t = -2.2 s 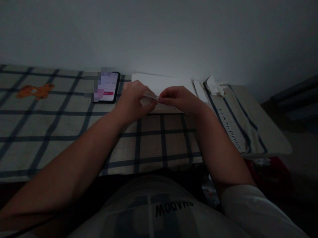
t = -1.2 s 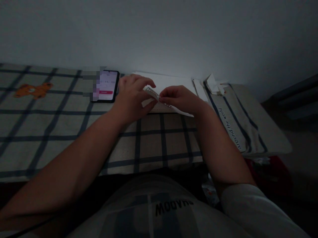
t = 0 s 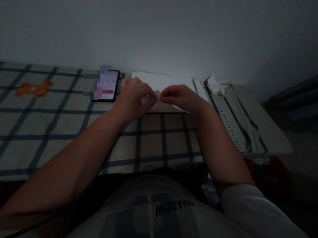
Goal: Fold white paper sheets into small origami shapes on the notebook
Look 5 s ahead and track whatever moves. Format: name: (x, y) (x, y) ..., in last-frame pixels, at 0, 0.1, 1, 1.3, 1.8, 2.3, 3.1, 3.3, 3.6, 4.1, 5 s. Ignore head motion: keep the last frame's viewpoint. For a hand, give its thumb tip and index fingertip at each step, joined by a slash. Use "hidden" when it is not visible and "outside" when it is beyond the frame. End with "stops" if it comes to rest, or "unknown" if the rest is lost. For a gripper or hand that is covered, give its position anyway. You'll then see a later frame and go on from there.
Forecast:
perforated paper strip: (157, 94) (157, 96) (155, 98) (158, 95) (153, 95) (154, 99) (154, 97) (153, 100) (154, 97) (156, 103) (156, 102)

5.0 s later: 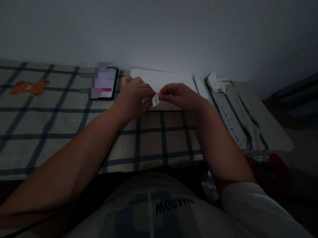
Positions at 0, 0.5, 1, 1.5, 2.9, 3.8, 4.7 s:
perforated paper strip: (156, 100) (147, 97) (152, 98) (159, 102) (161, 110) (151, 111) (146, 113)

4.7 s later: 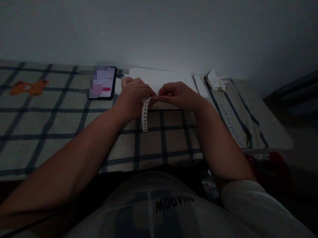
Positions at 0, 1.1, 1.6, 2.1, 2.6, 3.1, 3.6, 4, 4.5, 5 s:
perforated paper strip: (145, 112) (156, 115) (155, 113) (147, 114) (148, 114) (145, 114) (155, 117) (144, 113) (150, 116) (151, 115)

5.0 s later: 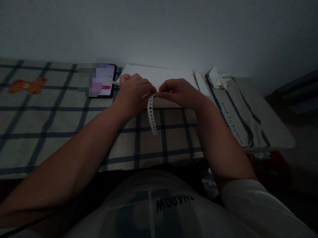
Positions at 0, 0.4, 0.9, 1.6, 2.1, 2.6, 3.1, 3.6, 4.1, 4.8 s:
perforated paper strip: (151, 113) (159, 114) (152, 113) (151, 112) (155, 115) (149, 114) (145, 114) (147, 114) (144, 113) (152, 112)
left hand: (153, 94)/(154, 97) (155, 96)/(157, 98) (157, 98)/(156, 101) (157, 98)/(154, 99) (157, 99)/(156, 101) (155, 98)/(154, 100) (158, 100)/(155, 100) (157, 98)/(155, 99) stops

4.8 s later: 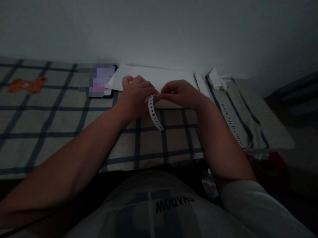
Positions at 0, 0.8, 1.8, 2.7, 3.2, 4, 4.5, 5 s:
perforated paper strip: (153, 112) (144, 114) (144, 113) stops

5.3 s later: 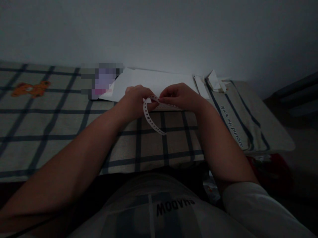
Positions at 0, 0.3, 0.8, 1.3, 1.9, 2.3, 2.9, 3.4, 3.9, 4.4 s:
perforated paper strip: (147, 116) (147, 116) (149, 117) (147, 117) (160, 112) (150, 116) (144, 115) (152, 115) (154, 114) (148, 117)

